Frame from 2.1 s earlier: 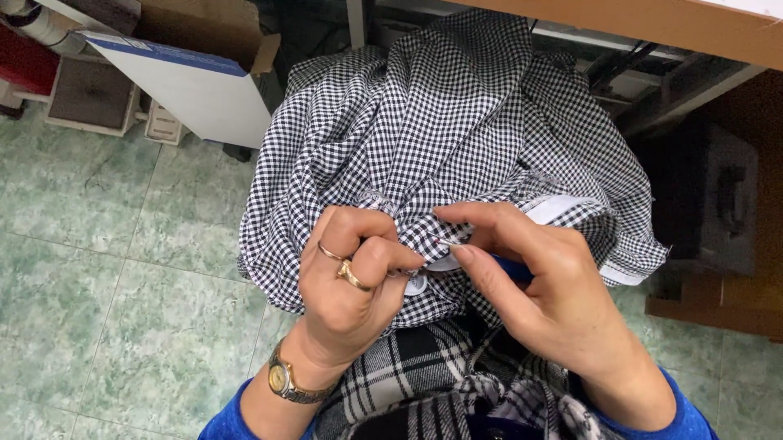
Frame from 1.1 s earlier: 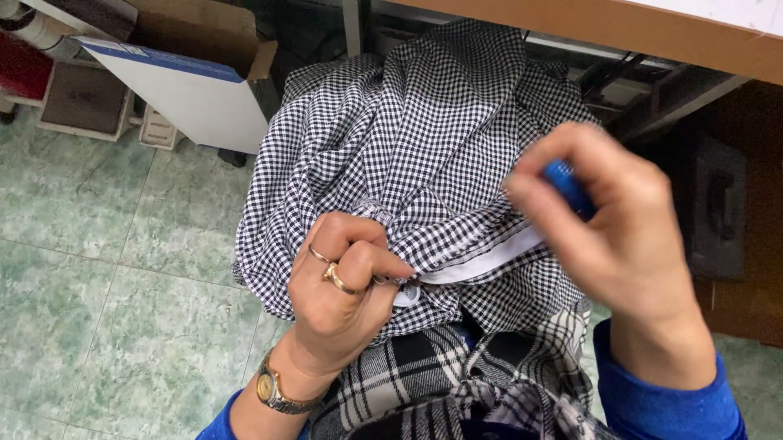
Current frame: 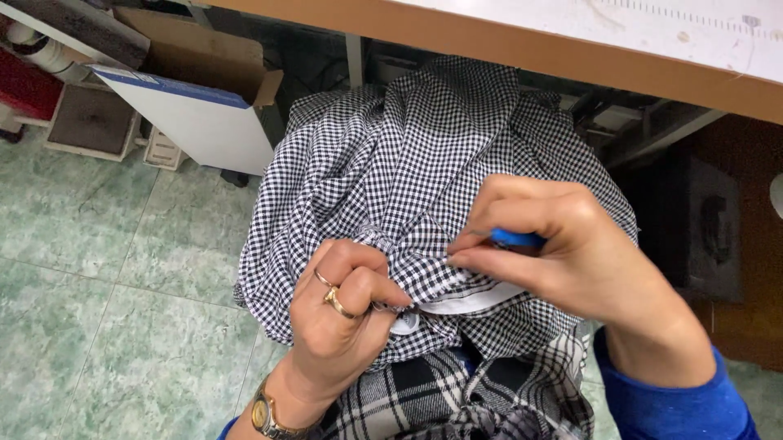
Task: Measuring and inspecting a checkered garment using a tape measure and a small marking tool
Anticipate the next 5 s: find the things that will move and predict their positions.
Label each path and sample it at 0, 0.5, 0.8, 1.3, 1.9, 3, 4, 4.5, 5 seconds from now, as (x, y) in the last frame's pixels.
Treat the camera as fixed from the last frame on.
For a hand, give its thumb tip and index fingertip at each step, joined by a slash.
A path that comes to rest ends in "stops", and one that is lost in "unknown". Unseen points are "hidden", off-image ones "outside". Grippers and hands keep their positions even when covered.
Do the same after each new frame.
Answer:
black-and-white checkered garment: (422, 205) (426, 218) (423, 218) (442, 221) (452, 239) (468, 222) (457, 218) stops
blue seam ripper: (511, 238) (593, 159) (570, 214) (585, 256) (687, 219) (607, 331) (582, 309) (560, 320) (564, 315)
left hand: (376, 283)/(398, 297) (357, 283)/(360, 305) (361, 277)/(365, 301) (381, 287)/(394, 312) (334, 306)/(345, 306) (443, 271)/(405, 315) (436, 271)/(407, 313) stops
right hand: (451, 265)/(460, 261) (556, 179)/(555, 182) (492, 236)/(470, 221) (483, 295)/(478, 287) (596, 196)/(606, 203) (513, 297)/(492, 259) (503, 275)/(490, 244) (485, 298)/(473, 263) (490, 286)/(477, 255)

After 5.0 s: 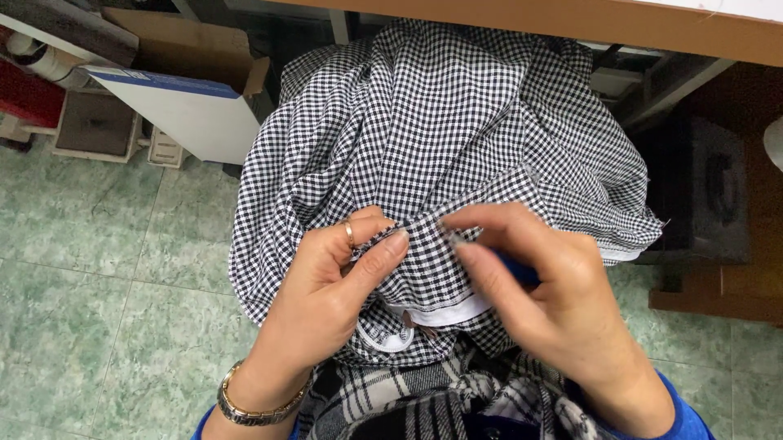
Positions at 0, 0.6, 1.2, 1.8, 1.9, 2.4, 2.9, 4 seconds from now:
black-and-white checkered garment: (426, 186) (424, 186) (428, 186) (431, 187) (432, 190) (447, 203) (448, 202) (464, 212)
blue seam ripper: (511, 265) (514, 222) (497, 241) (477, 275) (522, 187) outside outside hidden
left hand: (405, 239)/(383, 280) (401, 240)/(374, 283) (403, 250)/(406, 274) (404, 246)/(417, 257) (388, 247)/(399, 260) (397, 259)/(399, 255) (449, 252)/(453, 247) (369, 368)/(416, 262)
right hand: (464, 251)/(450, 222) (484, 217)/(488, 217) (435, 261)/(439, 242) (475, 248)/(456, 253) (532, 194)/(511, 192) outside (542, 258)/(593, 250) (651, 254)/(645, 259)

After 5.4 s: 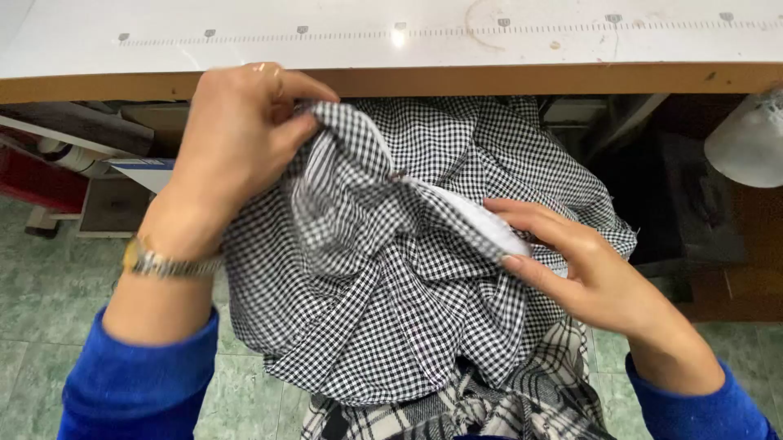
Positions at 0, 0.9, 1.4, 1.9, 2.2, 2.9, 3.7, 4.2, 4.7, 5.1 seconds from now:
black-and-white checkered garment: (410, 251) (410, 247) (411, 253) (406, 246) (413, 241) (410, 238) (386, 239) (424, 239) (408, 253) (389, 270)
left hand: (312, 117)/(334, 98) (353, 280)/(351, 266) (277, 282)/(287, 274) (359, 287)/(324, 247) (366, 286)/(372, 239) (342, 260)/(354, 246) unknown
right hand: (506, 263)/(488, 224) (511, 198)/(491, 186) (536, 164)/(524, 183) (499, 221)/(481, 180) (495, 197)/(498, 204) (516, 174)/(514, 183) (582, 252)/(579, 218) (664, 213)/(652, 219) (635, 163)/(625, 171) (368, 174)/(359, 155)

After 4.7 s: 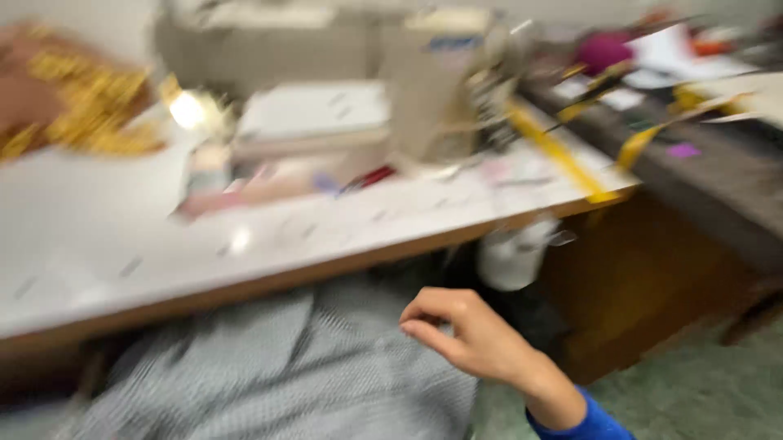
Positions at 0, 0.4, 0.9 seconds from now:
right hand: (404, 326)/(404, 329) (192, 404)/(188, 383) (117, 368)/(115, 378)

